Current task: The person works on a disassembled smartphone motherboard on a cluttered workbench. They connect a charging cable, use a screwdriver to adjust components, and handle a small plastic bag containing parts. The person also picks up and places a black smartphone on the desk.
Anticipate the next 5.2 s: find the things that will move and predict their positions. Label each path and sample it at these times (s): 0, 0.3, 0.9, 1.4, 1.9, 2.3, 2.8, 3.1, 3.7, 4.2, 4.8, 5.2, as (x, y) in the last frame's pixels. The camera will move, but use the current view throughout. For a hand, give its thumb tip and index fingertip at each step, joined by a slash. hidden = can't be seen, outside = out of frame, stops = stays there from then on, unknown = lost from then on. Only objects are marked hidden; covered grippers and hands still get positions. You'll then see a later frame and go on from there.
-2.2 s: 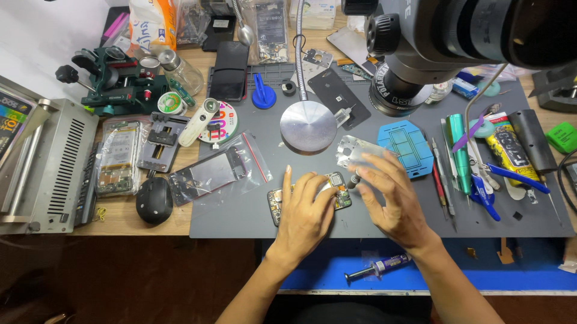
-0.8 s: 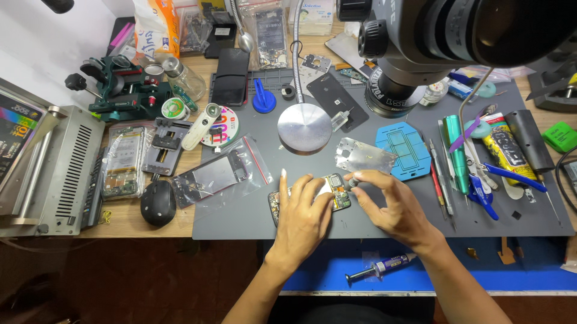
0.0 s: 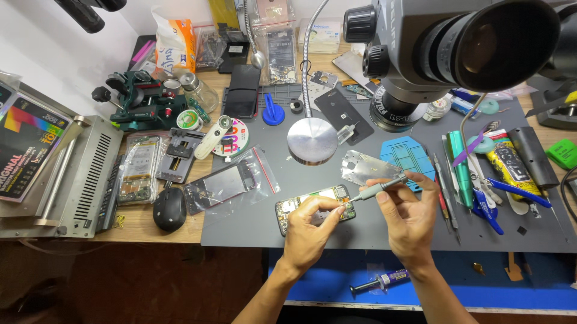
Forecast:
grey precision screwdriver: (375, 190) (371, 196) (369, 198) (363, 175) (357, 180) (356, 184) (356, 185) (358, 184) (356, 184) (352, 187) (351, 189) (523, 147)
left hand: (342, 209)/(343, 209) (342, 211)/(341, 214) (343, 214)/(344, 213) (344, 212)/(337, 193) (346, 211)/(345, 200) (346, 212)/(346, 200) (347, 212)/(346, 200) (346, 212)/(346, 200) (342, 214)/(345, 205) (351, 228)/(349, 211) stops
right hand: (382, 195)/(404, 176) (374, 207)/(399, 188) (374, 209)/(393, 190) (366, 185)/(373, 163) (362, 191)/(364, 168) (357, 189)/(358, 174) (356, 193)/(357, 173) (354, 194)/(356, 176) (353, 193)/(364, 178) (357, 198)/(357, 184) (357, 198)/(360, 185) (514, 160)/(530, 144)

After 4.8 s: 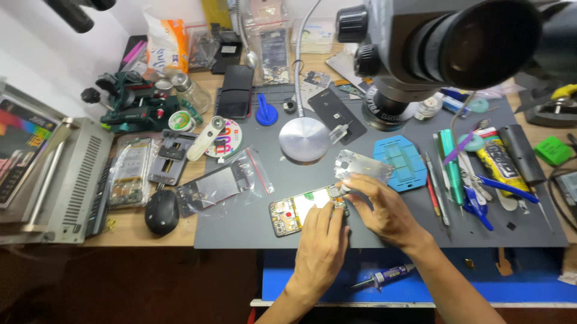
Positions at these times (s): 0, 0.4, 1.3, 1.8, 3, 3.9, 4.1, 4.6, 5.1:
disassembled black smartphone: (308, 210) (312, 211) (306, 210) (308, 186) (302, 197) (281, 213) (279, 217) (288, 217) (309, 206)
grey precision screwdriver: (343, 188) (507, 145) (465, 162) (465, 162) (465, 162) (465, 162) (465, 162) (465, 162) hidden
round silver gooseneck lamp: (305, 140) (305, 140) (305, 140) (305, 140) (305, 140) (272, 115) (250, 44) (260, 99) (263, 109)
left hand: (344, 225)/(340, 206) (345, 225)/(342, 208) (245, 217)/(241, 201) (298, 197)/(292, 175) (307, 187)/(301, 178) (285, 200)/(282, 188) (282, 204)/(280, 194) (292, 203)/(291, 189) (307, 200)/(303, 179)
right hand: (349, 198)/(351, 184) (500, 158)/(515, 142) (317, 230)/(312, 196) (311, 196)/(317, 170) (316, 187)/(316, 183) (262, 139)/(297, 110) (219, 67)/(284, 24) (246, 119)/(291, 77) (362, 183)/(364, 176)

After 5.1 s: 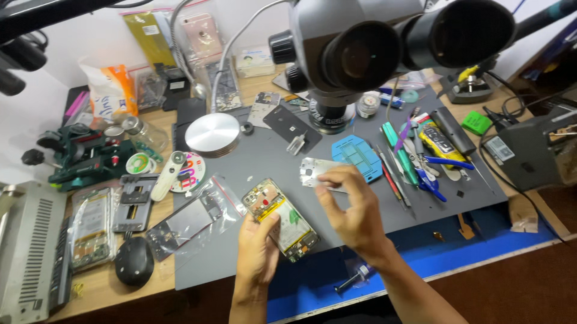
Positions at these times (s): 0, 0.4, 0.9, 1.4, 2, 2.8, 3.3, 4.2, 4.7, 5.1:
disassembled black smartphone: (280, 220) (288, 205) (280, 199) (275, 198) (272, 197) (266, 198) (285, 202) (319, 169) (314, 181) (314, 181)
white charging cable: (388, 110) (388, 110) (432, 138) (386, 183) (383, 182) (386, 187) (395, 193) (405, 134) (394, 135) (394, 135)
left hand: (276, 214)/(269, 195) (289, 206)/(275, 181) (287, 203)/(275, 181) (280, 199)/(286, 178) (278, 199)/(279, 177) (281, 198)/(259, 177) (293, 203)/(291, 182) (301, 196)/(299, 181) (288, 194)/(296, 173) (289, 195)/(296, 176)
right hand: (319, 186)/(319, 180) (411, 153)/(412, 149) (412, 158)/(412, 131) (322, 206)/(325, 200) (313, 210)/(315, 202) (315, 209)/(315, 202) (317, 225)/(326, 178) (338, 162)/(335, 159) (332, 171)/(328, 166) (332, 173)/(328, 167)

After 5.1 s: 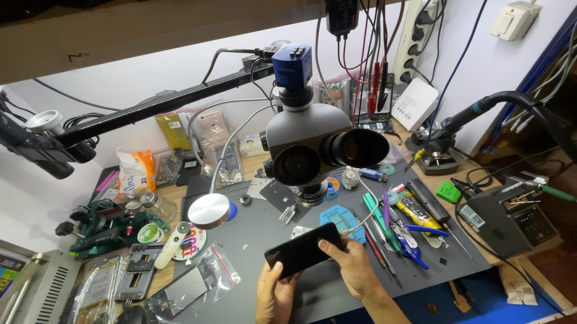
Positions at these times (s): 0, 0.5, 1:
disassembled black smartphone: (304, 250) (298, 273) (293, 271)
white charging cable: (375, 207) (400, 267) (384, 243)
left hand: (279, 263)/(288, 246) (255, 266)/(267, 241) (260, 286)/(270, 273)
right hand: (320, 242)/(318, 237) (319, 280)/(311, 274) (318, 275)/(313, 266)

